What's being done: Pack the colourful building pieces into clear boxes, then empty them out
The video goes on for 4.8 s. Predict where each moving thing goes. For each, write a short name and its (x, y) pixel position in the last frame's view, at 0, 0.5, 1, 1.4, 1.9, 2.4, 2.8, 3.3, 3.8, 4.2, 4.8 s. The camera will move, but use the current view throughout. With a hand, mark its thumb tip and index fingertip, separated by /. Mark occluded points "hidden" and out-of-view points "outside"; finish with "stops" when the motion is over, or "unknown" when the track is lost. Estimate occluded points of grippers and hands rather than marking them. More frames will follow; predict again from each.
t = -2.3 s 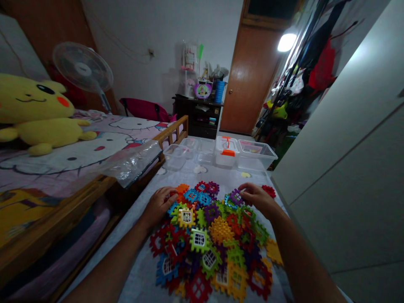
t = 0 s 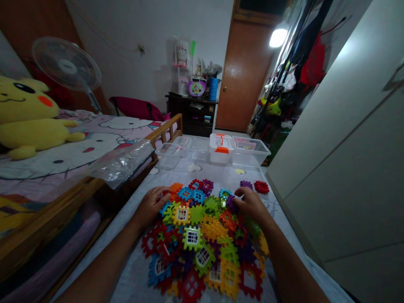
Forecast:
purple square building piece: (232, 203) (233, 201) (234, 200) (247, 182) stops
purple open-frame building piece: (206, 186) (206, 186) (206, 186) (206, 186) (206, 186) (206, 186) (206, 186) (205, 187) (205, 193) (216, 198) (216, 198)
solid lime green building piece: hidden hidden hidden (236, 201) (236, 201) (236, 201) (236, 201) (236, 201) (236, 201) (236, 201) (244, 207)
right hand: (235, 199)/(235, 197) (230, 210)/(231, 198) (232, 209)/(233, 201) (248, 187)/(246, 177) (247, 191)/(243, 181) (246, 190)/(241, 175) (224, 195)/(222, 192) (207, 183)/(204, 177) (208, 193)/(201, 191) (250, 201)/(247, 198) (244, 213)/(242, 204)

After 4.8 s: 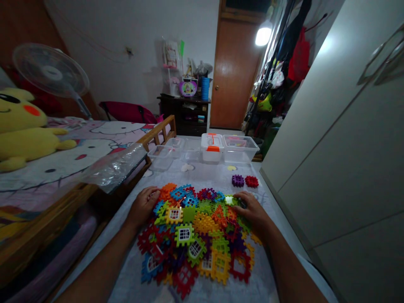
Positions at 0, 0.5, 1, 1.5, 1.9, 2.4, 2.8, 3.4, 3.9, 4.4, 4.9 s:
solid lime green building piece: (232, 200) (232, 195) (234, 195) (233, 194) (233, 196) (235, 193) (202, 206) (200, 209) stops
right hand: (235, 207)/(233, 198) (240, 194)/(239, 203) (245, 198)/(242, 193) (237, 203)/(235, 193) (235, 202)/(236, 190) (236, 200)/(237, 188) (208, 214)/(206, 199) (245, 211)/(245, 200) (249, 203)/(249, 197) (242, 220)/(239, 216) (253, 196)/(252, 196)

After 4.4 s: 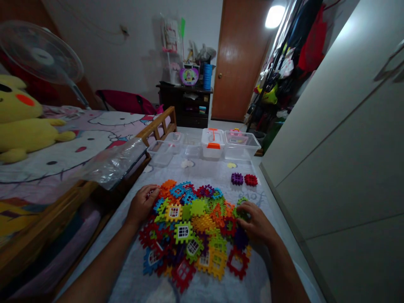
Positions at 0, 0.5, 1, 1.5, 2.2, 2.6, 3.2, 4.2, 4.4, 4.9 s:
lime green open-frame building piece: (242, 208) (245, 202) (246, 203) (245, 203) (244, 188) (222, 177) stops
right hand: (239, 219)/(237, 215) (251, 197)/(250, 195) (243, 207)/(249, 198) (243, 206)/(248, 198) (242, 194)/(244, 181) (222, 183)/(221, 174) (228, 177)/(228, 167) (222, 192)/(217, 184) (217, 194)/(205, 185) (216, 187)/(211, 189)

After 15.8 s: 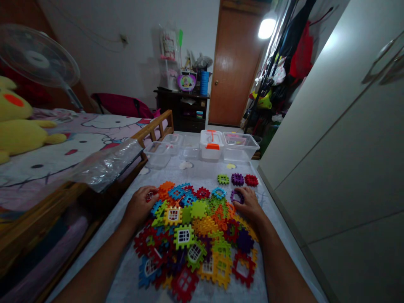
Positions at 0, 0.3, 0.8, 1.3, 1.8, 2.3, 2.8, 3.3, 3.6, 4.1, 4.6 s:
purple open-frame building piece: (237, 197) (237, 198) (238, 198) (244, 193) (238, 178) stops
blue open-frame building piece: (218, 194) (218, 194) (218, 194) (218, 194) (218, 194) (218, 194) (223, 191) (230, 194) stops
right hand: (235, 202)/(234, 191) (235, 202)/(234, 190) (236, 201)/(235, 189) (241, 197)/(241, 185) (239, 181)/(236, 173) (234, 183)/(233, 170) (225, 197)/(223, 187) (236, 199)/(230, 192) (238, 201)/(232, 197) (185, 199)/(184, 196) (180, 191)/(180, 192)

